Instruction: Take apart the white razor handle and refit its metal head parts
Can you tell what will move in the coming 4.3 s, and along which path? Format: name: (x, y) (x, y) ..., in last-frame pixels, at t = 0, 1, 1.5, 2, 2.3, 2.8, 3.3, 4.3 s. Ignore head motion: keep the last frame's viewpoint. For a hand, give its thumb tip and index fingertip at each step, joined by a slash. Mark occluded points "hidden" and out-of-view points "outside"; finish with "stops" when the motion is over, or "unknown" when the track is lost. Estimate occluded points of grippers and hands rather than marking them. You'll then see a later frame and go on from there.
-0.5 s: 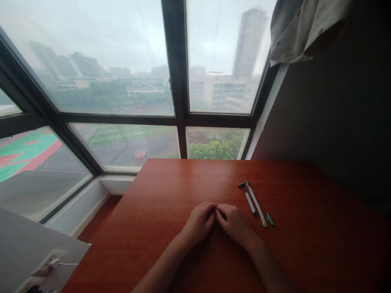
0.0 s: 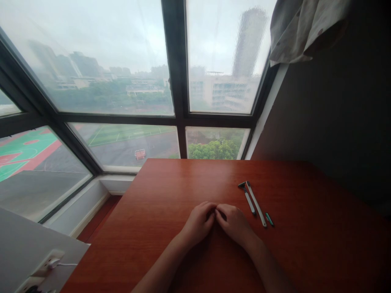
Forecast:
white-handled razor: (248, 199) (248, 199) (248, 199) (248, 199) (248, 199) (248, 199) (248, 199) (206, 194)
white toothbrush: (257, 204) (257, 204) (257, 204) (257, 204) (257, 204) (257, 204) (253, 196) (213, 195)
left hand: (213, 215)/(221, 210) (213, 215)/(220, 210) (213, 215)/(220, 210) (213, 215)/(220, 210) (213, 214)/(220, 210) (214, 214)/(220, 210) (214, 214)/(220, 211) (208, 208)/(214, 205)
right hand: (218, 212)/(215, 217) (218, 212)/(215, 217) (218, 211)/(215, 216) (217, 211)/(216, 217) (218, 211)/(215, 216) (233, 202)/(230, 207) (252, 213)/(249, 196) (214, 213)/(211, 195)

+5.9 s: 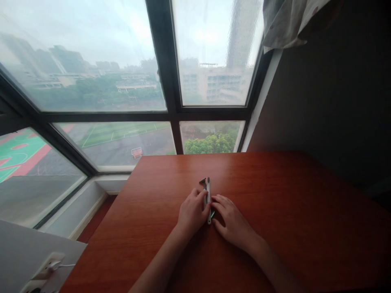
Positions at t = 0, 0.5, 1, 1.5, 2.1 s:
small green and black cylinder: (213, 215) (220, 214) (218, 216) (219, 217) (221, 213)
right hand: (217, 220)/(209, 204) (224, 213)/(221, 215) (221, 216)/(211, 215) (224, 211)/(215, 211) (220, 218)/(213, 202)

